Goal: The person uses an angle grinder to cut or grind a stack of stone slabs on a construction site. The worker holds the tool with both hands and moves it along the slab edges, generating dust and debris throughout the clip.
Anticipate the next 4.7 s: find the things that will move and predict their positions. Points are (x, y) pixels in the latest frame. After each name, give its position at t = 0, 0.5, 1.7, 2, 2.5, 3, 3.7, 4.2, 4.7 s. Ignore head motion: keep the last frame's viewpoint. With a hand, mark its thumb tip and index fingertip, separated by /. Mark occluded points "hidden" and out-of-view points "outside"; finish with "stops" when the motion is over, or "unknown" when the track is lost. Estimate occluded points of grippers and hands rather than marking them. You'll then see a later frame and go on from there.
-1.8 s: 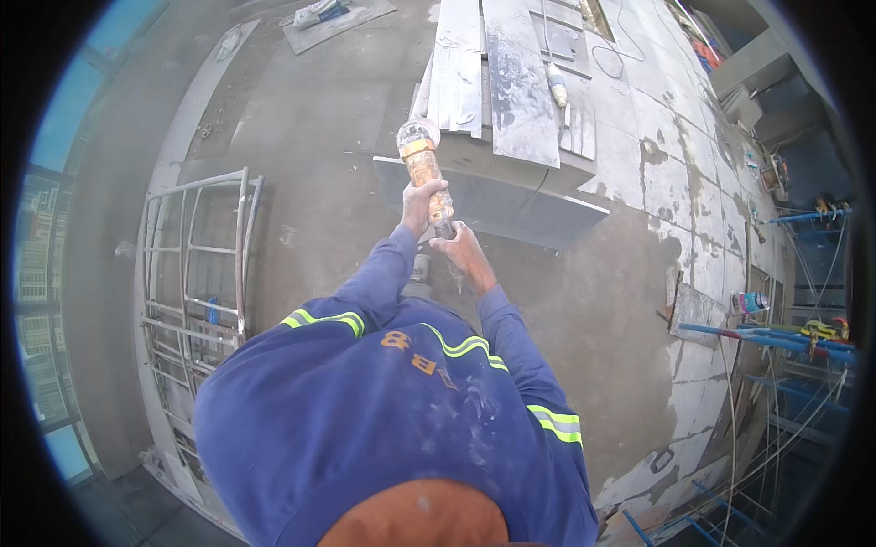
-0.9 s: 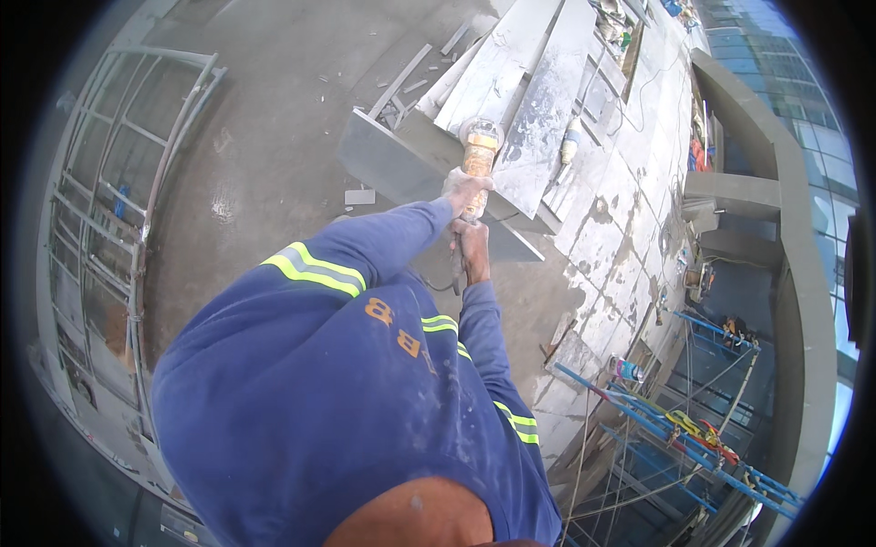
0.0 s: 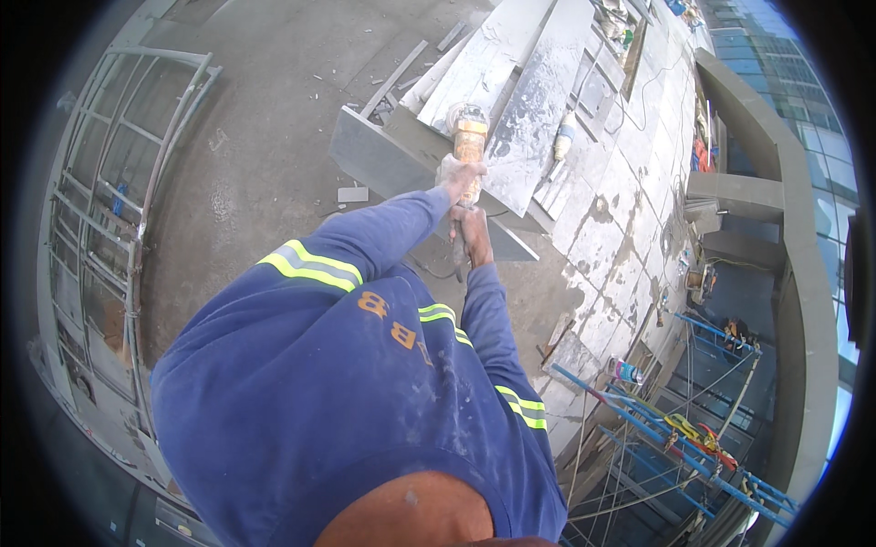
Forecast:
left hand: (484, 170)/(463, 166) (482, 164)/(469, 160) (481, 173)/(467, 170) (478, 167)/(464, 165) (487, 155)/(479, 153) (484, 176)/(464, 171) (483, 161)/(466, 159) (485, 169)/(472, 168) (486, 165)/(472, 163)

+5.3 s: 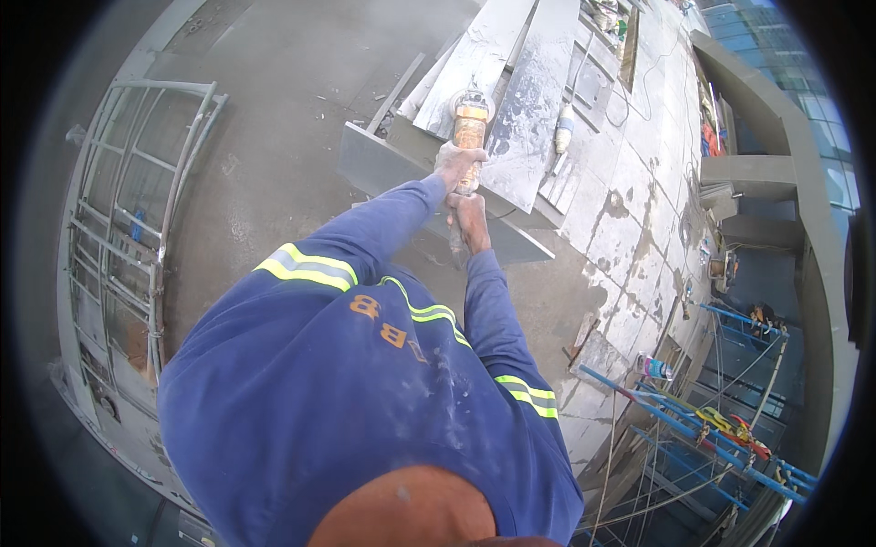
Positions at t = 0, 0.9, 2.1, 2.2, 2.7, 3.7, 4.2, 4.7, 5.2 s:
orange angle grinder: (468, 138) (407, 133) (411, 127) (413, 123) (413, 120) (410, 127) stops
left hand: (481, 155)/(473, 153) (417, 151)/(410, 146) (422, 143)/(414, 141) (421, 140)/(413, 138) (420, 139)/(412, 136) (419, 147)/(411, 145) stops
right hand: (447, 198)/(446, 200) (374, 182)/(372, 187) (376, 174)/(375, 179) (377, 171)/(376, 175) (373, 167)/(371, 170) (373, 178)/(370, 184) stops

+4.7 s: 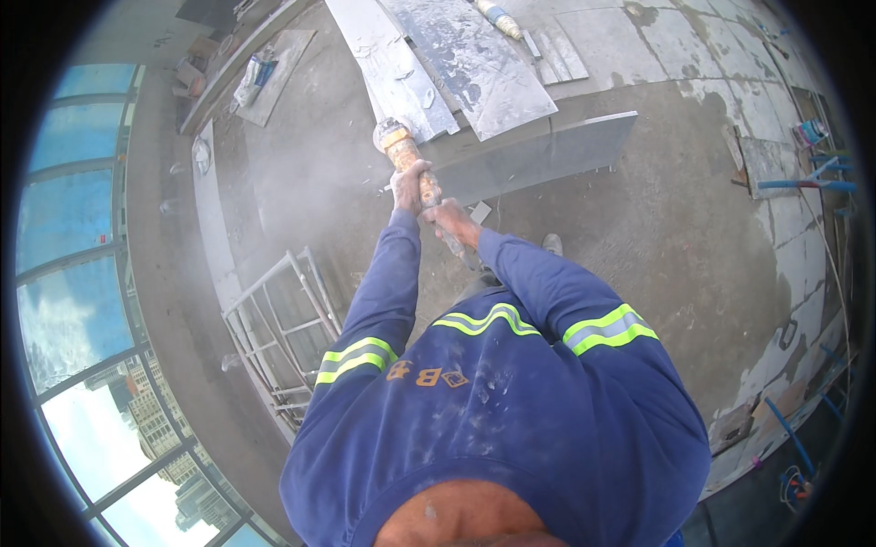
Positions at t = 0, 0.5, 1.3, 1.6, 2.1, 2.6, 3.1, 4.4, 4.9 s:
orange angle grinder: (407, 157) (405, 157) (405, 166) (404, 165) (406, 163) (402, 160) (404, 159) (458, 145) (453, 139)
left hand: (427, 161)/(422, 163) (427, 165)/(422, 167) (423, 174)/(419, 176) (424, 172)/(419, 173) (427, 171)/(422, 172) (423, 168)/(418, 169) (426, 167)/(421, 168) (480, 145)/(479, 143) (477, 139)/(475, 139)
right hand: (424, 216)/(428, 220) (423, 219)/(429, 224) (416, 227)/(423, 233) (418, 227)/(424, 233) (420, 227)/(427, 234) (416, 223)/(421, 229) (419, 222)/(424, 227) (493, 203)/(496, 205) (494, 199)/(497, 200)

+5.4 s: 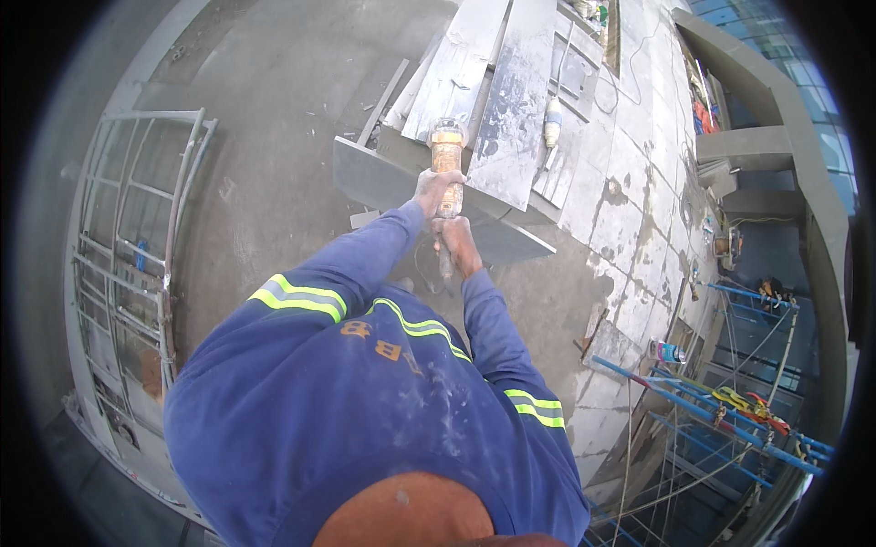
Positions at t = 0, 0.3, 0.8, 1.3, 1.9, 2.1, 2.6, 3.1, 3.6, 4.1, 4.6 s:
left hand: (463, 178)/(458, 176) (463, 177)/(457, 173) (468, 177)/(463, 172) (473, 168)/(468, 164) (470, 167)/(467, 167) (469, 170)/(466, 170) (468, 167)/(465, 168) (471, 168)/(469, 166) (473, 167)/(470, 166) (480, 171)/(475, 172) (466, 179)/(461, 179)
right hand: (433, 228)/(433, 231) (434, 225)/(433, 231) (439, 224)/(438, 227) (451, 224)/(455, 228) (450, 223)/(454, 228) (452, 226)/(455, 232) (451, 222)/(456, 225) (455, 225)/(457, 228) (457, 223)/(458, 227) (455, 225)/(453, 227) (436, 231)/(433, 236)

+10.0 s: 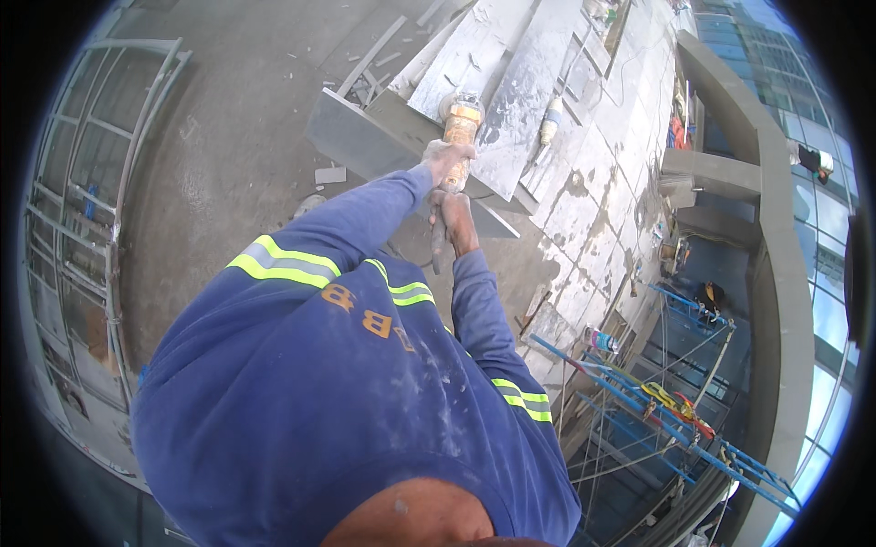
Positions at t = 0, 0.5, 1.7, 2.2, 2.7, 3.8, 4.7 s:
orange angle grinder: (458, 135) (457, 135) (450, 109) (450, 108) (450, 103) (431, 127) (420, 94)
left hand: (473, 156)/(467, 157) (472, 154)/(466, 154) (465, 128)/(451, 131) (466, 127)/(451, 128) (460, 121)/(450, 124) (443, 150)/(429, 150) (430, 114)/(418, 111)
right hand: (433, 198)/(429, 205) (432, 197)/(429, 203) (422, 164)/(418, 169) (422, 165)/(420, 167) (422, 158)/(420, 160) (397, 186)/(394, 188) (376, 140)/(372, 147)

